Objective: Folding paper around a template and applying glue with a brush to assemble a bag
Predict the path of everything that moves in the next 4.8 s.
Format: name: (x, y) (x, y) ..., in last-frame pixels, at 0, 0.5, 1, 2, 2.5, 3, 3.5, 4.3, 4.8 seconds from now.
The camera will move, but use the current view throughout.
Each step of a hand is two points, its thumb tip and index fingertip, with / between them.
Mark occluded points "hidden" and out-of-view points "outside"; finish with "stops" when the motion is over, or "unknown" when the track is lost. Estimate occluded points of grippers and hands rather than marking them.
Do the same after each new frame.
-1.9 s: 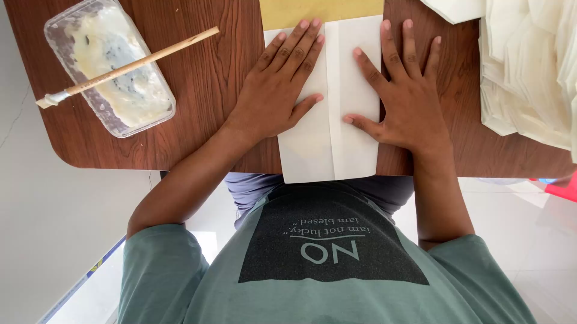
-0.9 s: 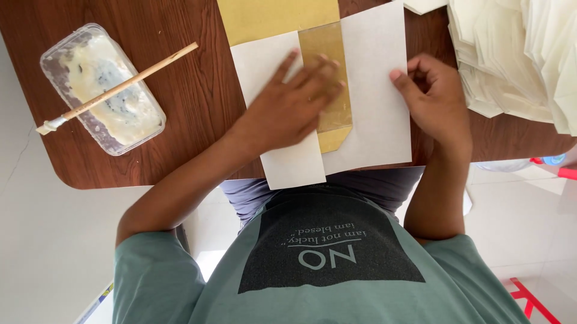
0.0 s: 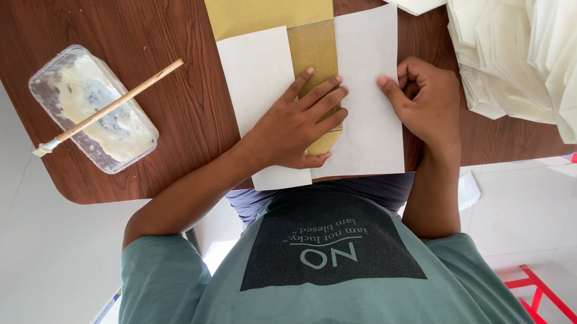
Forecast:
white paper sheet: (314, 103) (312, 103) (282, 120) (280, 119) (283, 120) (286, 109) (283, 110) (288, 108) (288, 106)
yellow cardboard template: (296, 47) (295, 47) (278, 80) (283, 84) (286, 84) (288, 80) (286, 86) (292, 84) (292, 83)
left hand: (328, 153)/(341, 114) (335, 170)/(339, 111) (209, 227)/(207, 153) (206, 185)/(189, 162) (206, 185)/(190, 162) (208, 236)/(202, 228) (269, 162)/(263, 144) (269, 164)/(268, 138) (270, 164)/(266, 140)
right hand: (379, 78)/(401, 94) (379, 73)/(398, 74) (320, 143)/(324, 119) (314, 151)/(319, 132) (319, 149)/(327, 135) (320, 148)/(317, 121) (317, 149)/(317, 124) (322, 146)/(321, 128) (322, 147)/(322, 129)

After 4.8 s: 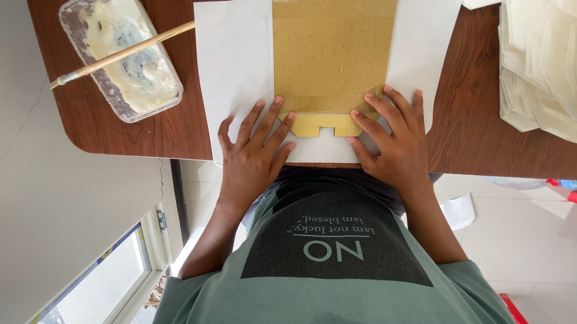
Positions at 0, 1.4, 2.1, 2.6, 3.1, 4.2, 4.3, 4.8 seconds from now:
white paper sheet: (323, 86) (326, 90) (360, 94) (356, 85) (356, 83) (349, 93) (348, 93) (349, 87)
yellow cardboard template: (332, 61) (332, 63) (347, 67) outside stops
left hand: (294, 142)/(295, 116) (236, 141)/(226, 143) (307, 161)/(306, 161) (343, 168)/(341, 156) (331, 134)/(340, 70) (324, 77)/(337, 71) (328, 77)/(334, 70) (344, 73)/(333, 67)
right hand: (349, 133)/(353, 114) (350, 135)/(353, 116) (352, 135)/(355, 114) (352, 135)/(348, 115) (353, 137)/(349, 117) (298, 144)/(304, 107) (281, 152)/(286, 108) (278, 196)/(261, 164)

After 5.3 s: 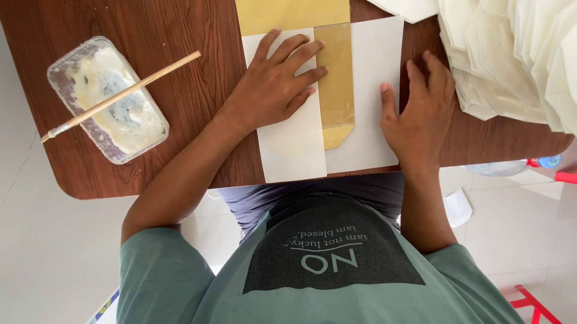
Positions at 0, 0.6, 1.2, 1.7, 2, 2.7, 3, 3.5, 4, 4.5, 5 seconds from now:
white paper sheet: (325, 101) (315, 106) (306, 104) (304, 99) (304, 97) (303, 103) (303, 102) (304, 103) (301, 104) (299, 109) (297, 102)
left hand: (311, 85)/(322, 70) (313, 92)/(296, 54) (302, 79)/(298, 57) (306, 75)/(291, 51) (308, 72)/(291, 47) (302, 72)/(302, 54) (297, 58)/(307, 50) (315, 73)/(305, 34) (312, 67)/(289, 54) (292, 125)/(285, 64) (298, 139)/(299, 53)
right hand: (387, 84)/(409, 63) (368, 71)/(388, 92) (353, 39)/(343, 54) (339, 41)/(336, 25) (325, 46)/(333, 26) (327, 45)/(335, 25) (326, 45)/(335, 26) (326, 45)/(336, 24) (318, 71)/(339, 79) (308, 95)/(326, 96) (320, 94)/(311, 75)

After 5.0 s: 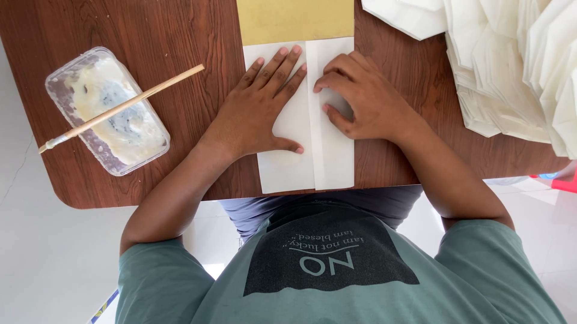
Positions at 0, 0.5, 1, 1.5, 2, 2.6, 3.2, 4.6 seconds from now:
white paper sheet: (303, 115) (310, 108) (308, 104) (308, 106) (311, 108) stops
left hand: (303, 152)/(306, 66) (316, 150)/(311, 59) (313, 146)/(312, 55) (311, 152)/(318, 59) (311, 154)/(304, 51) (316, 145)/(306, 50) (319, 148)/(307, 47) (313, 161)/(325, 61)
right hand: (327, 108)/(318, 89) (324, 74)/(324, 51) (323, 72)/(321, 43) (323, 70)/(323, 39) (326, 74)/(332, 34) (350, 100)/(360, 55) (335, 119)/(358, 54) (320, 117)/(324, 54)

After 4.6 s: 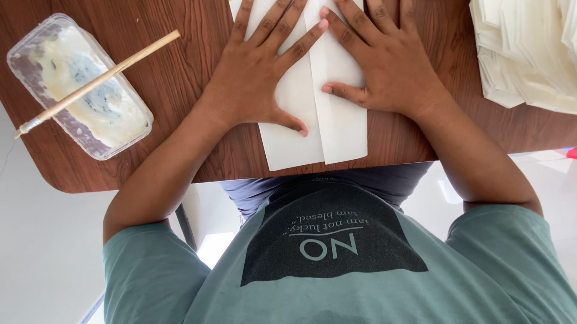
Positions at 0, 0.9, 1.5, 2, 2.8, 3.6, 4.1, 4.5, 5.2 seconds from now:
white paper sheet: (308, 81) (308, 85) (311, 84) (312, 86) (304, 80) (301, 89) (327, 83) (331, 79) (331, 79)
wooden glue brush: (97, 82) (97, 82) (97, 82) (97, 82) (97, 82) (97, 82) (97, 82) (91, 79) (223, 100)
left hand: (312, 139)/(324, 20) (317, 84)/(322, 21) (296, 56)/(314, 17) (287, 50)/(307, 15) (287, 52)/(309, 5) (284, 58)/(316, 12) (281, 53)/(299, 18) (156, 67)/(161, 37) (211, 127)/(208, 136)
right hand: (319, 89)/(324, 11) (320, 121)/(324, 29) (331, 197)/(323, 160) (272, 185)/(267, 109) (299, 110)/(312, 42) (328, 113)/(331, 52) (396, 100)/(404, 61) (301, 138)/(290, 107) (184, 111)/(106, 85)

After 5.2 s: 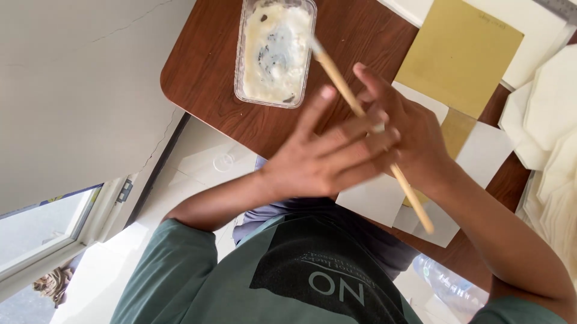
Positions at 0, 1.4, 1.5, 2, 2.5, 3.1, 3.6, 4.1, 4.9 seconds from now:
wooden glue brush: (371, 131) (425, 81) (426, 82) (405, 97) (407, 108) (372, 118) (389, 113) (401, 110) (398, 104)
clear plastic glue tub: (275, 50) (287, 49) (287, 47) (294, 71) stops
left hand: (391, 144)/(406, 150) (312, 103)/(243, 55) (318, 102)/(246, 50) (320, 122)/(255, 69) (319, 123)/(254, 81) stops
right hand: (359, 120)/(362, 77) (356, 55)/(360, 51) (358, 53)/(362, 50) (344, 70)/(351, 60) (335, 78)/(338, 76) (314, 89)/(314, 82) (317, 99)/(315, 97) (324, 97)/(319, 97) (334, 77)/(329, 76)

